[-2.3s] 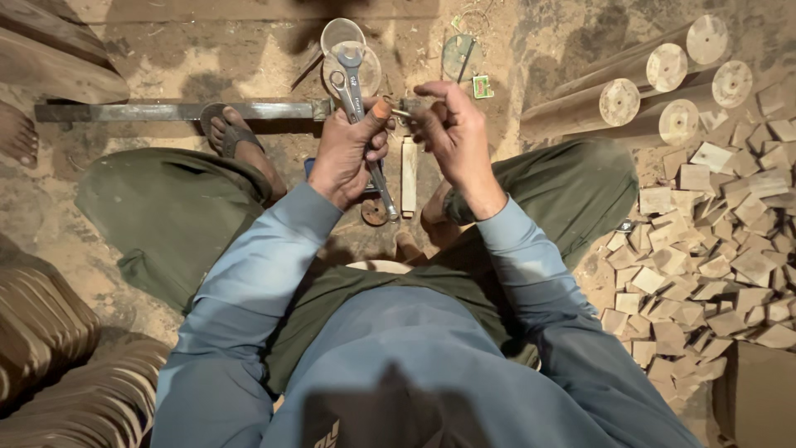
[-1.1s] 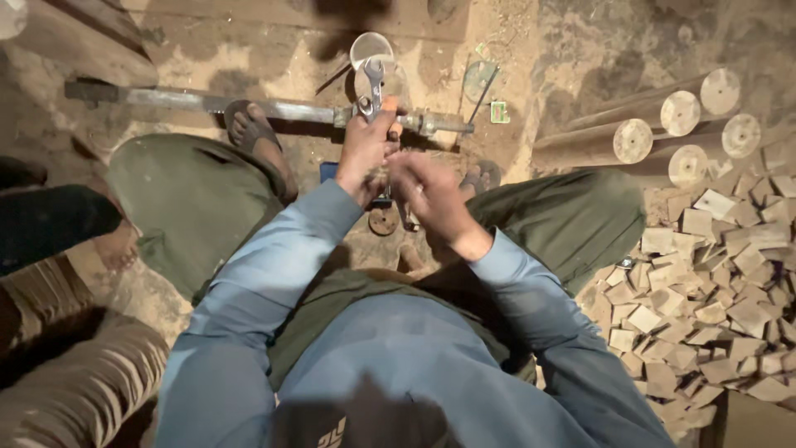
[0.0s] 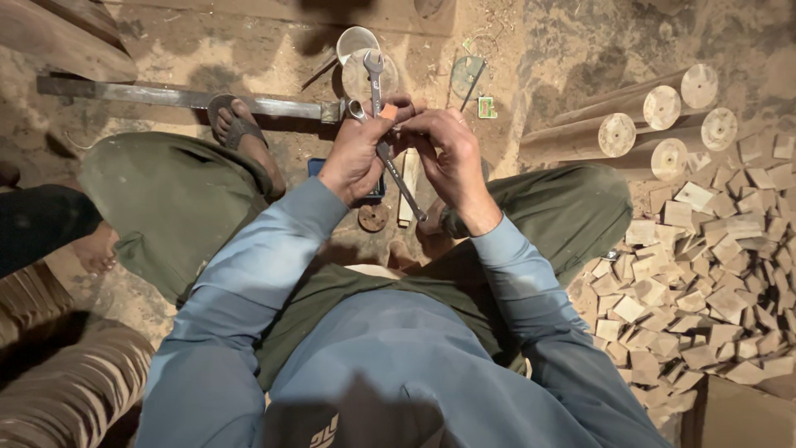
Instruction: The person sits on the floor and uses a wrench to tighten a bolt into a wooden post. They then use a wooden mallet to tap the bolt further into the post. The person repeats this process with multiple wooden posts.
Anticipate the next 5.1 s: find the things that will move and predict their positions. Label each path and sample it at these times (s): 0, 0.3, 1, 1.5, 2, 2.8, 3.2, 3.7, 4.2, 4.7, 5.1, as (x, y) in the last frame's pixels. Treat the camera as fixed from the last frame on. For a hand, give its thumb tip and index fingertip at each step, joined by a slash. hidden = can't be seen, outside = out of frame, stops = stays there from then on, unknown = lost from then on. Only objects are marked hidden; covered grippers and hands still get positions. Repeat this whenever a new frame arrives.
metal bolt with nuts: (398, 128) (398, 131) (408, 131) (412, 130) (404, 134) (411, 120) (404, 120) (406, 126) (409, 128) (413, 124) (416, 124)
left hand: (393, 113)/(405, 98) (393, 114)/(404, 98) (398, 106)/(403, 98) (397, 103)/(399, 96) (400, 111)/(404, 101) (420, 131)/(422, 114) (412, 131)/(408, 117) (418, 134)/(410, 121) (423, 140)/(412, 125) (418, 131)/(410, 121) (406, 124)/(408, 125)
right hand: (407, 138)/(406, 127) (412, 138)/(408, 128) (418, 130)/(413, 120) (411, 132)/(418, 126) (411, 134)/(411, 137) (427, 129)/(419, 131) (427, 140)/(414, 134) (416, 142)/(415, 132) (418, 143)/(422, 140) (416, 138)/(420, 121) (428, 132)/(424, 125)

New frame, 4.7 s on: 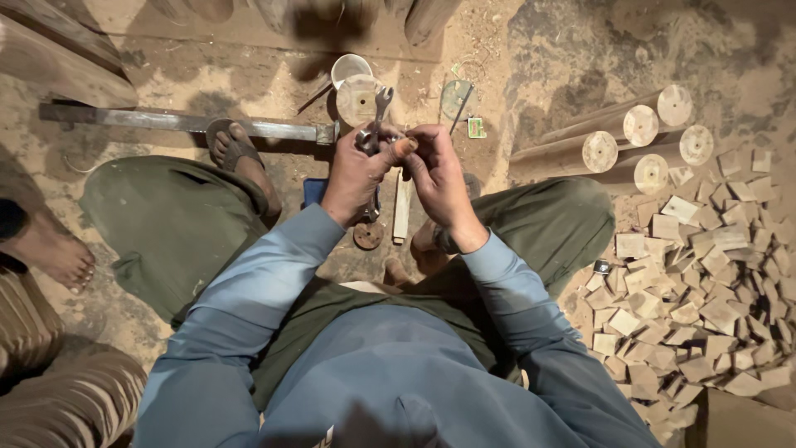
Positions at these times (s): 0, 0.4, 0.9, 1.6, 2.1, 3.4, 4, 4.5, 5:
pair of steel wrenches: (372, 146) (374, 146) (373, 148) (370, 147) (376, 149) (169, 60) (168, 55) (167, 56) (189, 70)
metal bolt with nuts: (403, 141) (405, 141) (409, 151) (409, 149) (412, 169) hidden (363, 92) (361, 104) (366, 100)
left hand: (407, 147)/(400, 138) (396, 141)/(398, 142) (397, 152)/(398, 150) (406, 154)/(396, 153) (409, 166)/(392, 167) (156, 44)/(191, 71) (160, 43)/(189, 63) (174, 53)/(190, 54) (197, 56)/(215, 67)
right hand: (406, 154)/(409, 138) (417, 148)/(413, 142) (423, 156)/(417, 149) (409, 165)/(413, 152) (412, 174)/(410, 164) (358, 95)/(355, 88) (361, 94)/(358, 86) (360, 102)/(361, 107) (368, 93)/(367, 96)

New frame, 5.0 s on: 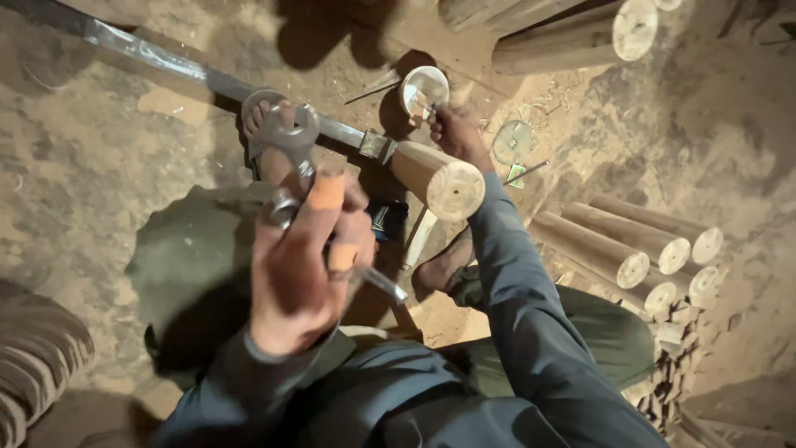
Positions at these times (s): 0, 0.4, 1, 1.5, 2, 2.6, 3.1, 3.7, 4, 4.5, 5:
pair of steel wrenches: (311, 199) (393, 228) (433, 183) (448, 169) (456, 175) (452, 177) (453, 172) (470, 171) (472, 165) (471, 165) (417, 154)
metal bolt with nuts: (429, 112) (512, 181) (500, 246) (484, 239) (480, 229) (476, 208) (478, 198) (489, 208) (489, 203) (489, 201) (477, 206)
square wooden stick mallet: (419, 239) (419, 239) (419, 239) (419, 239) (419, 239) (419, 239) (432, 222) (524, 297) (519, 299) (550, 321) (543, 304)
left hand: (329, 184)/(349, 202) (417, 215)/(416, 236) (460, 202)/(456, 191) (455, 201)/(453, 182) (462, 194)/(467, 177) (469, 197)/(460, 187) (467, 191)/(459, 182) (480, 195)/(474, 182) (477, 193)/(472, 180) (474, 193)/(467, 178) (440, 159)/(441, 137)
right hand: (435, 104)/(433, 109) (522, 174)/(521, 165) (498, 219)/(504, 213) (486, 219)/(491, 210) (484, 229)/(486, 211) (445, 212)/(458, 210) (413, 232)/(416, 234) (485, 291)/(503, 275) (483, 300)/(499, 278) (493, 302)/(518, 292) (498, 300)/(522, 284)

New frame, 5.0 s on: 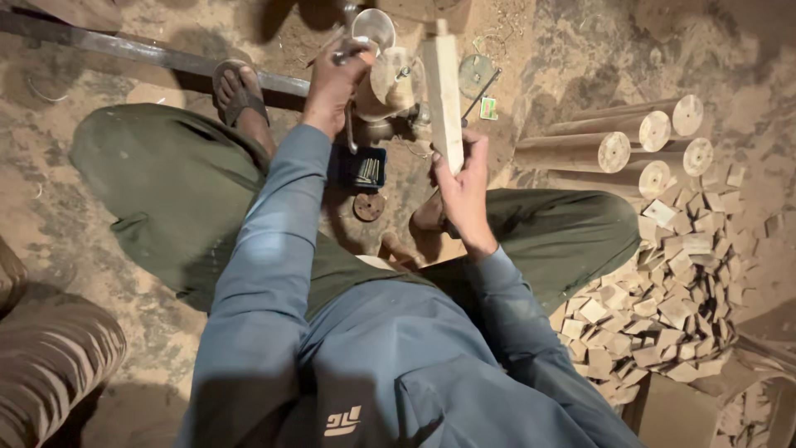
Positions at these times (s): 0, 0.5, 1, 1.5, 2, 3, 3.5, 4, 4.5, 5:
pair of steel wrenches: (347, 68) (357, 104) (351, 108) (345, 100) (347, 92) (347, 89) (348, 95) (349, 84) stops
square wooden stick mallet: (444, 102) (651, 227) (696, 247) (685, 257) (688, 278) (462, 112) (442, 83) (502, 107) (447, 89) (395, 158)
left hand: (365, 65)/(365, 51) (354, 73)/(362, 77) (351, 77)/(360, 82) (350, 71)/(360, 67) (351, 64)/(358, 62) (355, 66)/(363, 65) (354, 70)/(360, 64) stops
right hand: (437, 161)/(455, 140) (504, 190)/(526, 175) (479, 155)/(503, 135) (472, 139)/(491, 116) (476, 153)/(497, 128) (412, 142)/(428, 123) (412, 124)/(414, 115) (430, 124)/(419, 126) (412, 119)/(421, 107) (436, 131)/(430, 107)

